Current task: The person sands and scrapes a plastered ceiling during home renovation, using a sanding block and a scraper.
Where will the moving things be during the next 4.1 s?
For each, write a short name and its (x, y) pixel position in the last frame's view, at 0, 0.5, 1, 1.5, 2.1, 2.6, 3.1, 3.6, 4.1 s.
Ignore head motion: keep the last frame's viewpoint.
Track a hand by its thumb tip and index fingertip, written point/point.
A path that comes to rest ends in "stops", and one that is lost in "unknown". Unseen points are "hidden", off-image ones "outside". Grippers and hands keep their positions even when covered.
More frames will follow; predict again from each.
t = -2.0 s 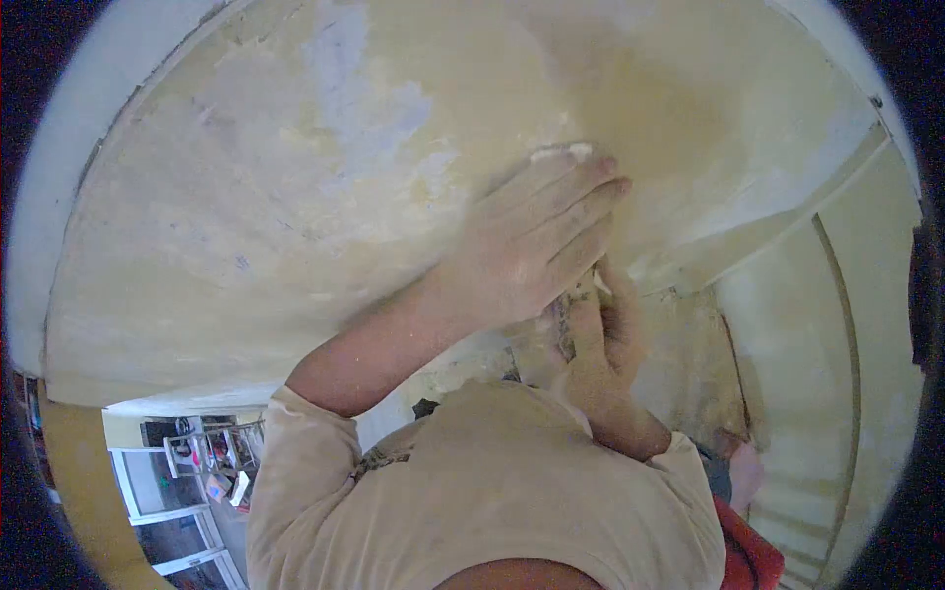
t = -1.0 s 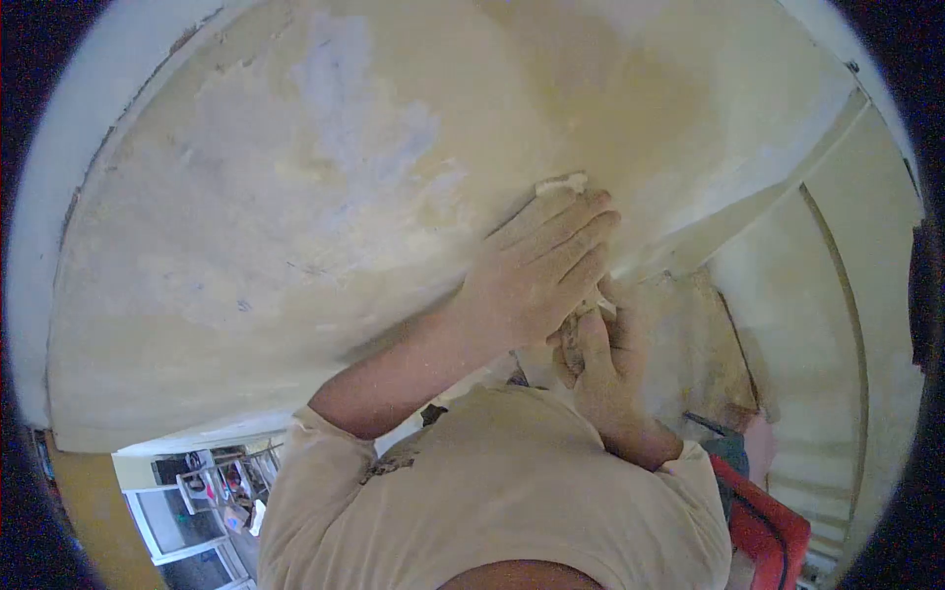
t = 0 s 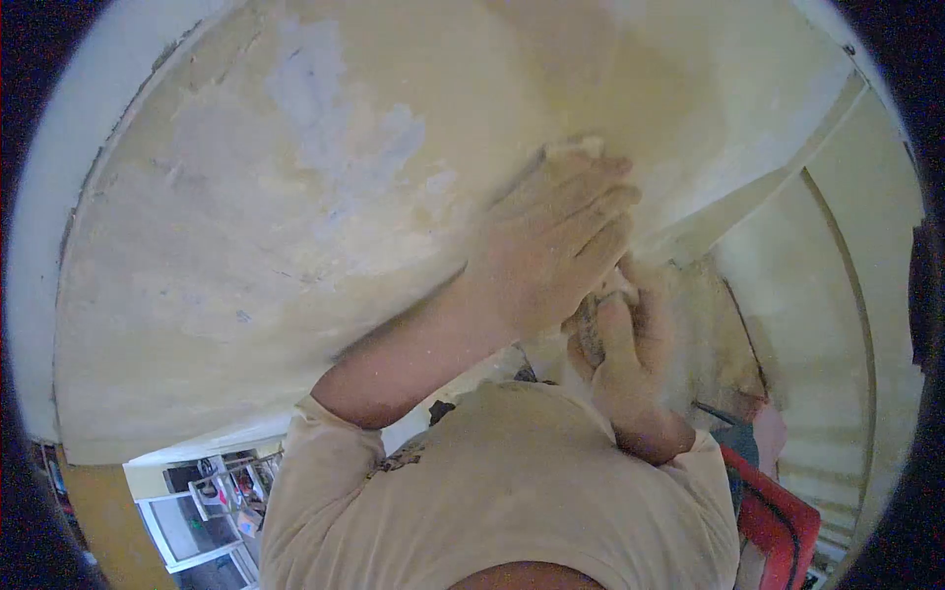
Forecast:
plaster-caked scraper: (589, 257) (593, 256) (585, 254) (572, 253) (565, 246) (526, 247) (524, 277) (509, 238) (550, 240)
left hand: (604, 260)/(614, 227) (607, 266)/(618, 229) (619, 247)/(615, 223) (597, 258)/(604, 223) (583, 240)/(585, 212) (547, 256)/(566, 193) (549, 269)/(547, 248) (539, 224)/(552, 197) (569, 217)/(583, 187)
right hand: (613, 305)/(613, 248) (612, 311)/(615, 252) (597, 300)/(599, 247) (578, 300)/(585, 241) (580, 293)/(585, 224) (549, 306)/(551, 237) (541, 312)/(539, 267) (534, 279)/(525, 235) (561, 286)/(553, 241)

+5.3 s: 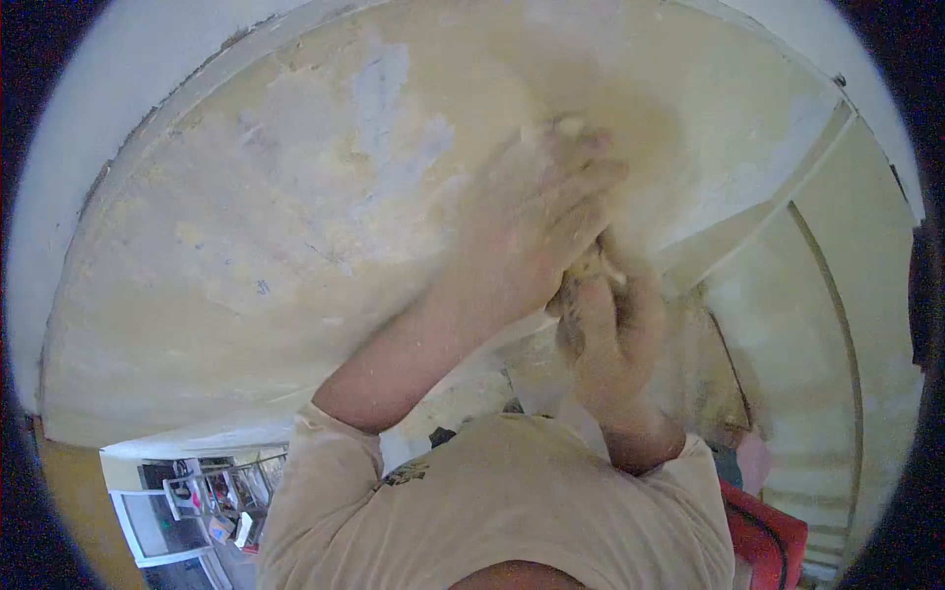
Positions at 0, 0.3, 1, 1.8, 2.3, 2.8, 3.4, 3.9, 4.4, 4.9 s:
plaster-caked scraper: (579, 242) (566, 237) (565, 217) (570, 234) (577, 236) (580, 248) (568, 235) (598, 229) (596, 278) (539, 312)
left hand: (595, 232)/(598, 205) (586, 230)/(592, 207) (580, 216)/(586, 190) (587, 224)/(592, 199) (594, 232)/(598, 213) (598, 243)/(601, 217) (590, 221)/(594, 200) (587, 210)/(600, 146) (529, 301)/(553, 267) (531, 324)/(549, 303)
right hand: (587, 277)/(590, 232) (583, 279)/(587, 233) (583, 267)/(582, 215) (580, 270)/(588, 224) (594, 272)/(598, 228) (590, 297)/(596, 240) (576, 278)/(581, 231) (600, 261)/(607, 220) (601, 298)/(594, 282) (546, 344)/(551, 305)

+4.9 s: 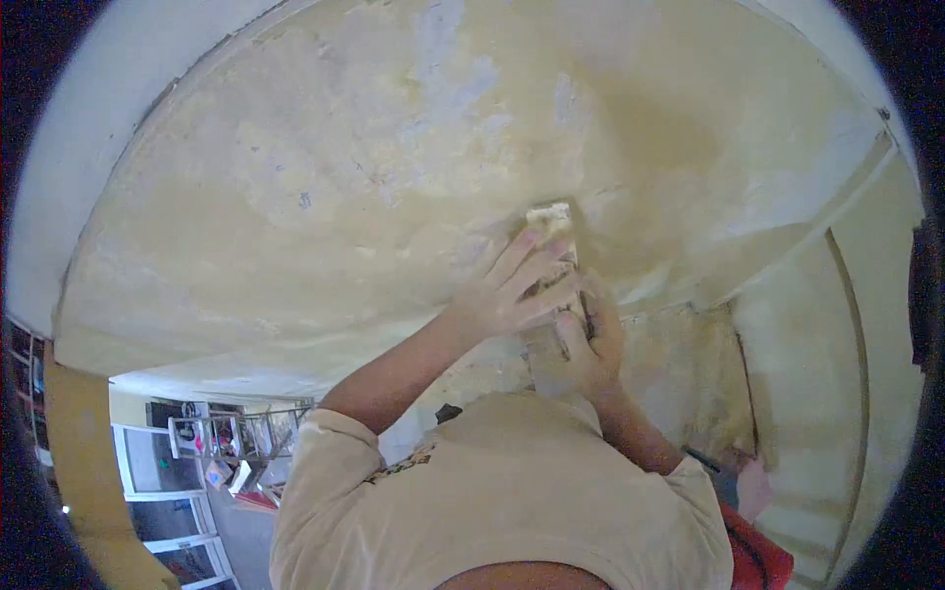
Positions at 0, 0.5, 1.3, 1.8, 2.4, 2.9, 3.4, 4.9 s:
plaster-caked scraper: (561, 276) (538, 221) (555, 208) (569, 221) (568, 247) (591, 217) (598, 239) (578, 273)
left hand: (551, 288)/(572, 265) (562, 211)/(566, 177) (569, 204)/(584, 166) (588, 204)/(599, 174) (582, 238)/(591, 212) (605, 210)/(616, 178) (614, 232)/(625, 204) (541, 282)/(558, 257)
right hand: (564, 311)/(574, 272) (545, 263)/(558, 209) (553, 259)/(575, 200) (570, 264)/(588, 213) (570, 278)/(584, 233) (590, 264)/(602, 216) (603, 275)/(615, 225) (571, 292)/(584, 261)

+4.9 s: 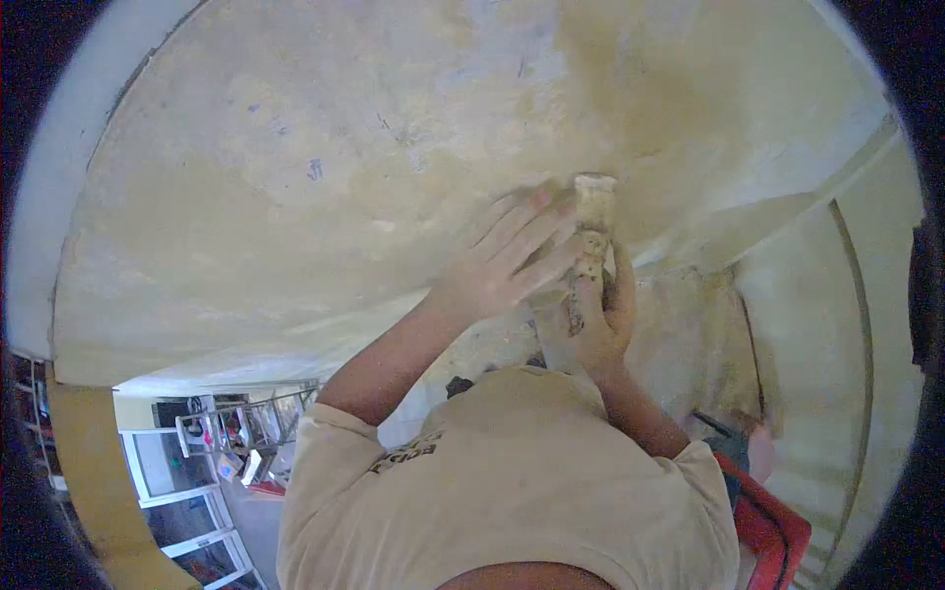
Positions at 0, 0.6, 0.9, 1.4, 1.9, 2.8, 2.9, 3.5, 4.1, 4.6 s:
plaster-caked scraper: (592, 251) (606, 223) (618, 229) (604, 218) (617, 223) (588, 217) (604, 194) (541, 249) (544, 281) (536, 283)
left hand: (550, 263)/(571, 234) (635, 215)/(644, 184) (645, 220)/(652, 195) (631, 215)/(640, 186) (636, 211)/(649, 186) (607, 204)/(626, 170) (618, 194)/(643, 157) (562, 242)/(571, 214) (559, 272)/(572, 250) (556, 280)/(566, 257)
right hand: (586, 274)/(598, 237) (604, 256)/(612, 214) (612, 271)/(625, 220) (600, 263)/(623, 204) (610, 257)/(635, 200) (588, 240)/(611, 194) (594, 229)/(602, 190) (541, 271)/(553, 226) (541, 303)/(555, 258) (532, 314)/(546, 271)

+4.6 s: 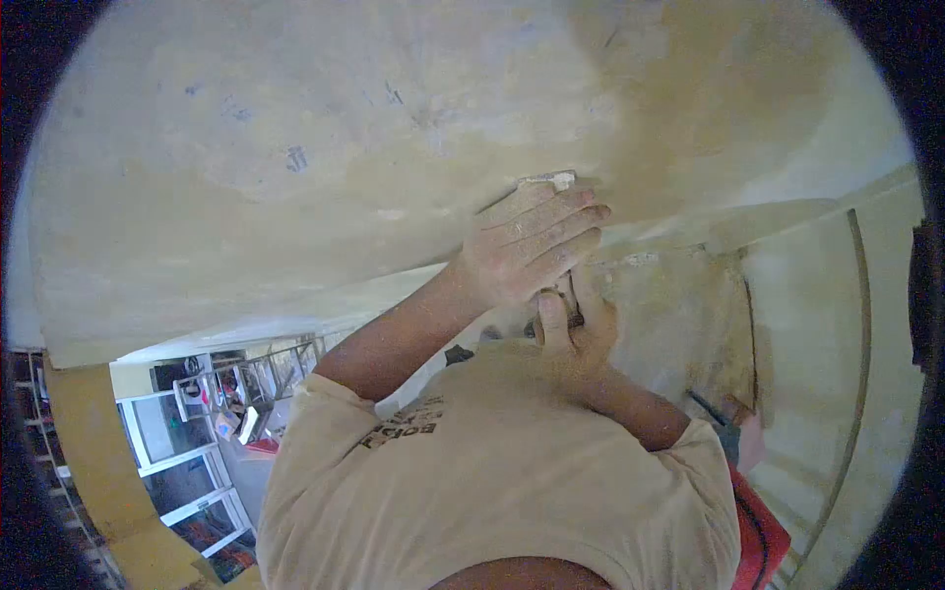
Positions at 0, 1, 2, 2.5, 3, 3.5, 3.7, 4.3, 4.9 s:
plaster-caked scraper: (554, 260) (549, 262) (533, 262) (532, 261) (530, 259) (535, 255) (539, 243) (540, 238) (631, 230)
left hand: (576, 259)/(591, 234) (574, 256)/(587, 236) (553, 254)/(565, 236) (553, 259)/(574, 232) (552, 263)/(575, 231) (558, 259)/(574, 229) (563, 243)/(581, 219) (555, 239)/(577, 201) (550, 255)/(568, 221)
right hand: (547, 294)/(565, 246) (541, 300)/(560, 257) (527, 294)/(547, 242) (530, 296)/(551, 241) (527, 296)/(551, 240) (530, 292)/(545, 239) (536, 287)/(554, 234) (530, 275)/(549, 225) (627, 263)/(641, 221)

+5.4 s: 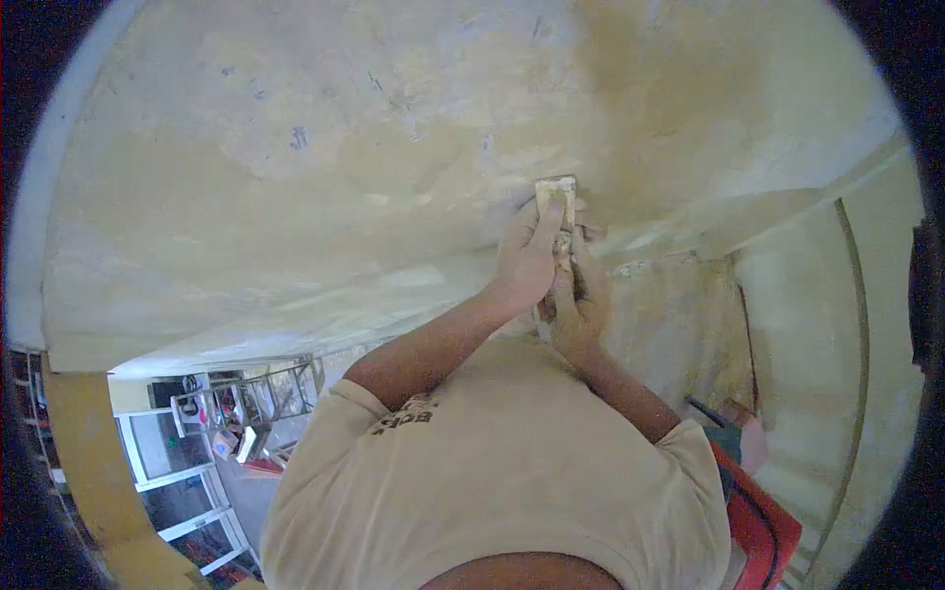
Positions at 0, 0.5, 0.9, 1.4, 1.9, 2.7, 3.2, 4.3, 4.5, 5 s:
plaster-caked scraper: (560, 243) (565, 237) (575, 232) (619, 219) (623, 219) (622, 207) (648, 233) (663, 196) (587, 228) (545, 215)
left hand: (555, 197)/(583, 205) (576, 187)/(584, 208) (589, 187)/(601, 209) (478, 138)/(407, 91) (490, 115)/(396, 40) (637, 198)/(672, 153) (661, 233)/(696, 185) (682, 191)/(727, 134) (605, 216)/(638, 174) (567, 212)/(590, 168)
right hand: (560, 268)/(573, 226) (570, 267)/(583, 220) (579, 256)/(598, 211) (611, 245)/(615, 214) (620, 255)/(614, 224) (622, 253)/(630, 193) (646, 284)/(662, 213) (673, 238)/(680, 159) (592, 267)/(623, 198) (537, 267)/(557, 207)

